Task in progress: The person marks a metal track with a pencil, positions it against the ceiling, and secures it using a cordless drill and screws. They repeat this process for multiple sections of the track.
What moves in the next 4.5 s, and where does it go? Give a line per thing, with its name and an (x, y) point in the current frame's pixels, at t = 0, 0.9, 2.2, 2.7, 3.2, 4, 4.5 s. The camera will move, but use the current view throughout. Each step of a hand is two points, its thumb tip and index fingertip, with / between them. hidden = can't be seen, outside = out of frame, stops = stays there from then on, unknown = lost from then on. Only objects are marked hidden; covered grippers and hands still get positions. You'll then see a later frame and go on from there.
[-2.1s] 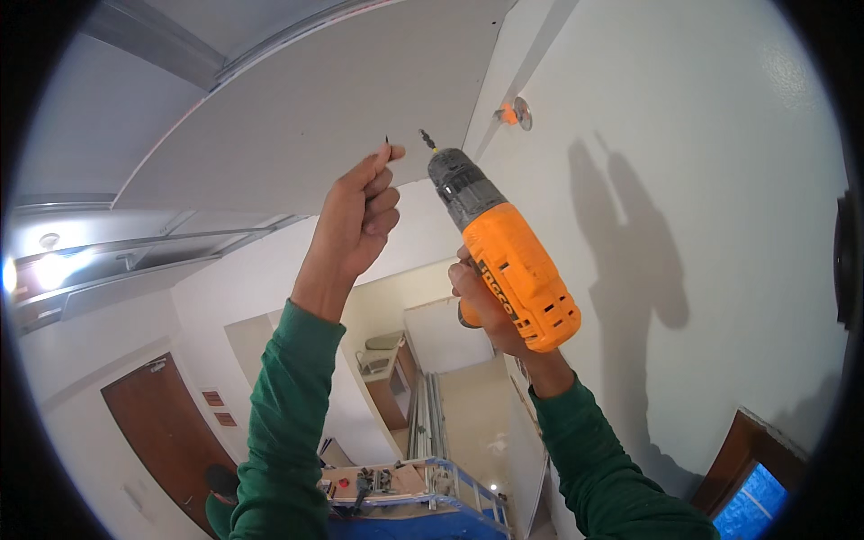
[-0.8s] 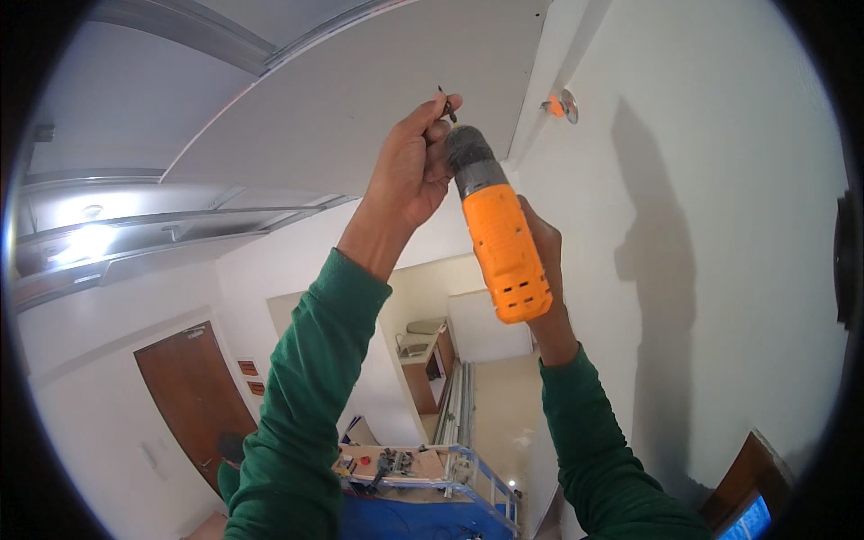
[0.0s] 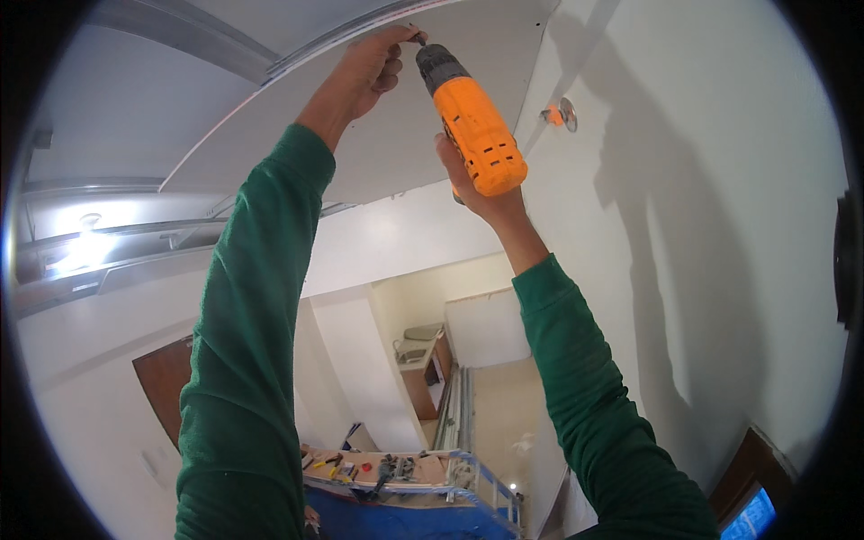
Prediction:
orange cordless drill: (473, 124) (464, 126) (456, 120) (453, 114) (443, 108) (459, 108) (456, 108)
left hand: (412, 27)/(424, 40) (410, 26)/(422, 39) (374, 40)/(342, 20) (370, 38)/(338, 18) (367, 38)/(337, 9) (376, 40)/(345, 2) (375, 40)/(349, 1)
right hand: (433, 157)/(450, 126) (418, 158)/(438, 125) (411, 153)/(443, 111) (411, 148)/(435, 111) (408, 141)/(432, 106) (427, 128)/(438, 107) (429, 125)/(441, 113)

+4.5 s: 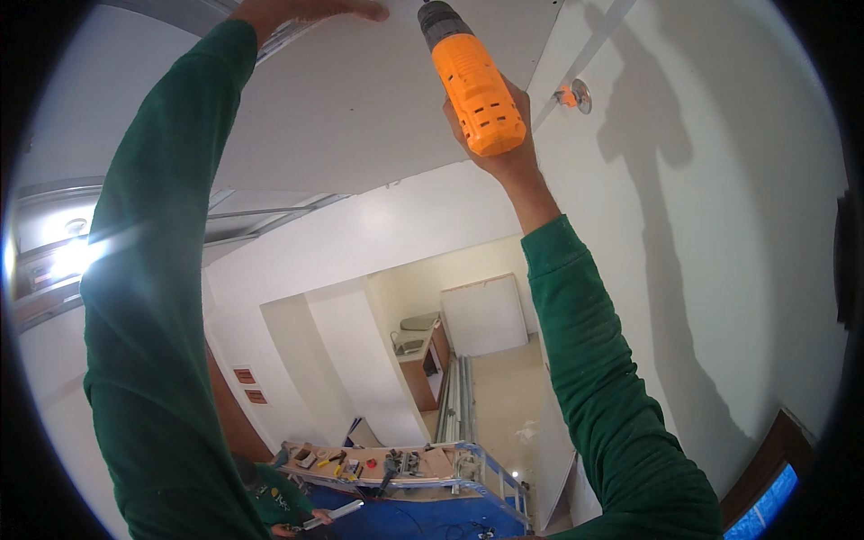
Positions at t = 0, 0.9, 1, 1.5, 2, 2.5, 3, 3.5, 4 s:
orange cordless drill: (474, 84) (476, 83) (479, 86) (481, 85) (479, 85) (551, 211) (604, 360) (577, 422) (558, 469)
left hand: (381, 13)/outside (378, 15)/outside (378, 16)/outside (379, 14)/outside (385, 16)/outside outside (401, 102)/(394, 83) (465, 533)/outside (466, 520)/(473, 535)
right hand: (444, 102)/(456, 88) (457, 109)/(473, 86) (458, 111)/(474, 88) (459, 111)/(477, 86) (468, 113)/(483, 85) (527, 209)/(530, 196) (583, 339)/(570, 343) (558, 438)/(563, 431) (533, 488)/(539, 476)

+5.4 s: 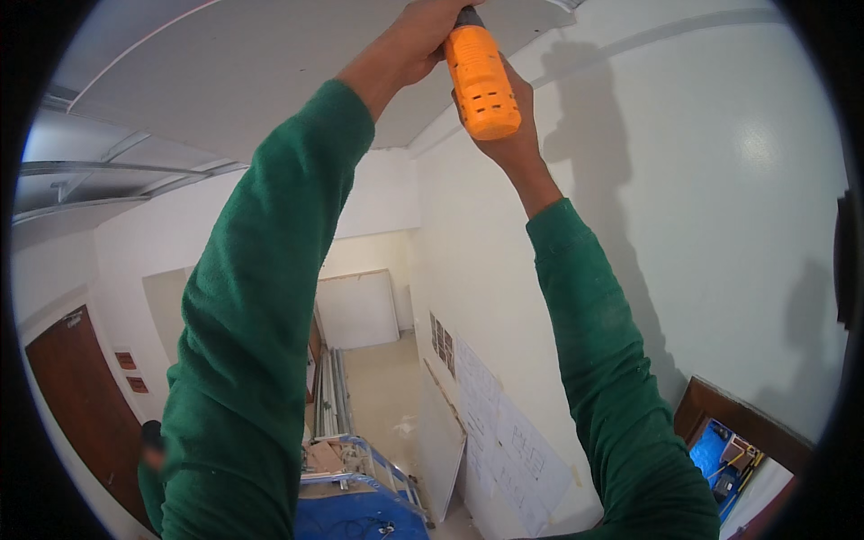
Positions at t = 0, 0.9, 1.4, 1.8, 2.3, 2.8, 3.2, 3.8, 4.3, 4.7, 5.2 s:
orange cordless drill: (479, 74) (474, 76) (474, 113) (515, 371) (429, 475) (414, 515) (412, 500) (414, 516) outside outside outside
left hand: outside/(478, 12) (496, 39)/(480, 50) (459, 58)/(450, 83) (313, 380)/(326, 387) outside outside outside/(236, 538) outside outside outside outside
right hand: (453, 92)/(466, 62) (457, 97)/(477, 68) (490, 122)/(499, 96) (480, 377)/(483, 367) (416, 499)/(413, 489) outside/(408, 536) (412, 526)/(398, 519) (422, 536)/(415, 533) outside outside outside

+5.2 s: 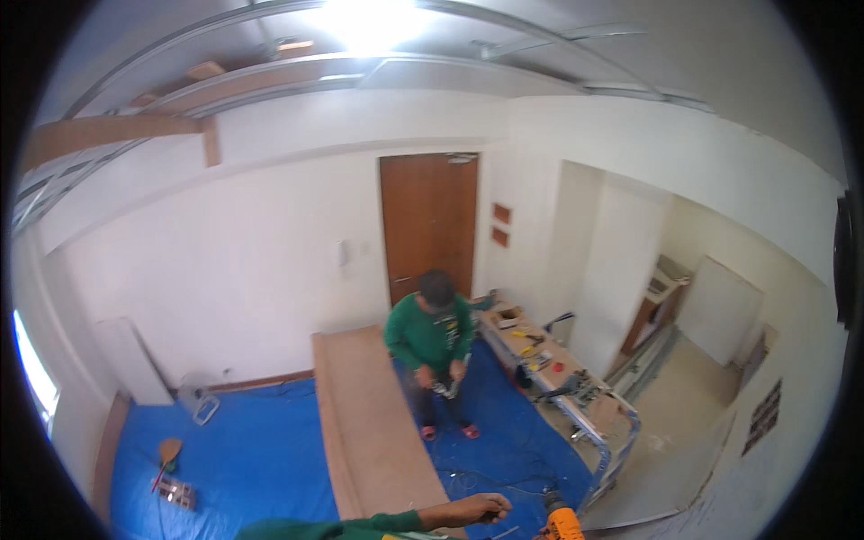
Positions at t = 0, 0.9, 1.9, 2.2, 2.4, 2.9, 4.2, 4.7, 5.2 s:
orange cordless drill: (563, 522) (506, 506) (516, 483) (499, 473) (493, 482) (517, 504) outside outside outside
left hand: (500, 505)/(509, 508) (448, 498)/(455, 497) (457, 485)/(460, 490) (427, 471)/(433, 474) (429, 466)/(436, 471) (461, 470)/(465, 478) unknown
right hand: (524, 509)/(528, 502) (488, 524)/(491, 519) (491, 501)/(493, 491) (479, 493)/(481, 482) (480, 496)/(483, 486) (498, 506)/(507, 498) outside outside outside

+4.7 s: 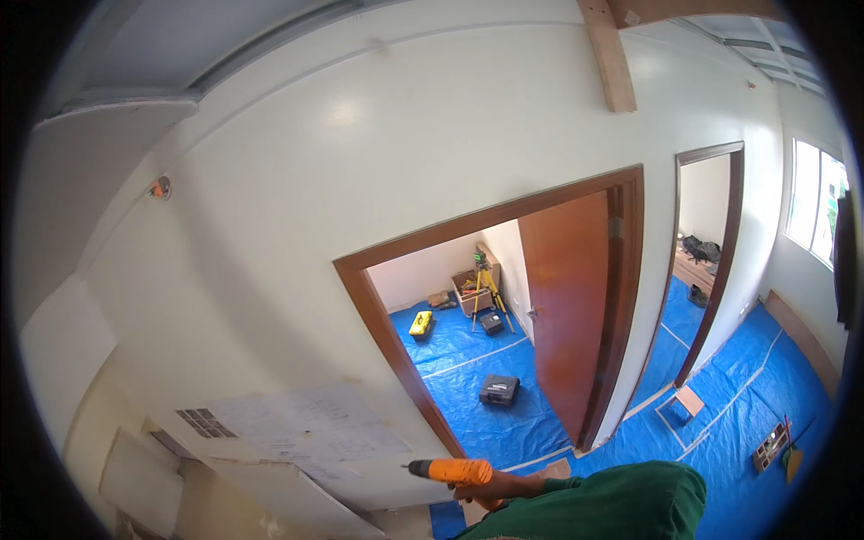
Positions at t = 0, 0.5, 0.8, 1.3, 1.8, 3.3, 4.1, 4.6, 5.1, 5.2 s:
orange cordless drill: (455, 471) (390, 496) (338, 482) (341, 481) (339, 461) (357, 537) (333, 528) (325, 509) (346, 496) (346, 493)
right hand: (455, 494)/(447, 482) (400, 520)/(395, 515) (343, 509)/(333, 503) (344, 507)/(337, 502) (349, 498)/(334, 490) outside outside (340, 534)/(331, 533) (353, 520)/(345, 518) (355, 516)/(347, 513)

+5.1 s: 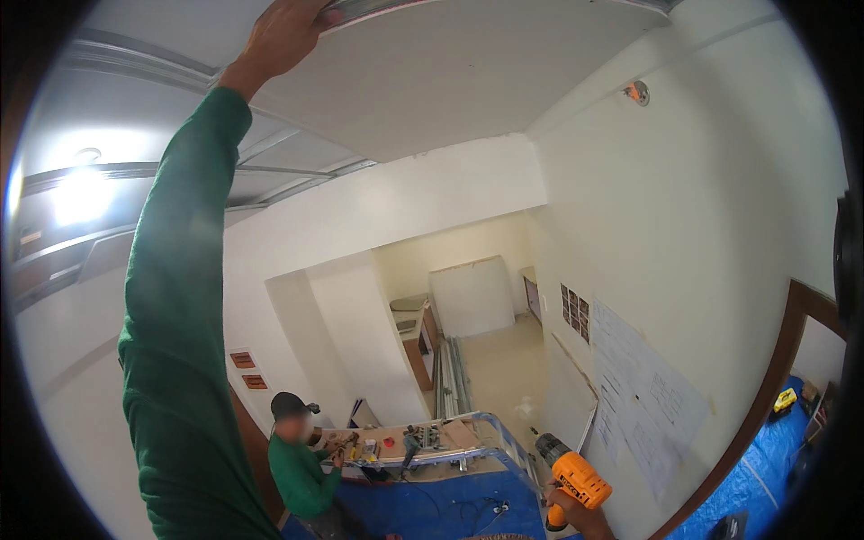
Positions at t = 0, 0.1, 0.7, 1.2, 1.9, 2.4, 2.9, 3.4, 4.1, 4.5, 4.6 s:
orange cordless drill: (575, 475) (578, 475) (607, 408) (630, 174) (421, 21) (513, 8) (677, 175) (681, 221) (584, 284) (549, 310) (549, 323)
short metal track piece: (346, 9) (345, 15) (350, 16) (341, 18) (357, 16) (346, 16) hidden hidden (192, 79) hidden hidden
left hand: (338, 10)/outside (339, 12)/outside (338, 23)/(334, 3) (338, 18)/(325, 8) (337, 19)/(321, 12) (338, 22)/(328, 10) (412, 5)/outside outside (230, 71)/(232, 46) (253, 43)/(256, 18) (274, 74)/(278, 56)
right hand: (550, 490)/(550, 483) (554, 492)/(556, 484) (563, 419)/(567, 408) (542, 192)/(541, 146) (365, 56)/(368, 42) (449, 58)/(456, 42) (609, 180)/(616, 153) (629, 227)/(635, 207) (544, 288)/(545, 264) (507, 321)/(505, 298) (506, 336)/(505, 314)

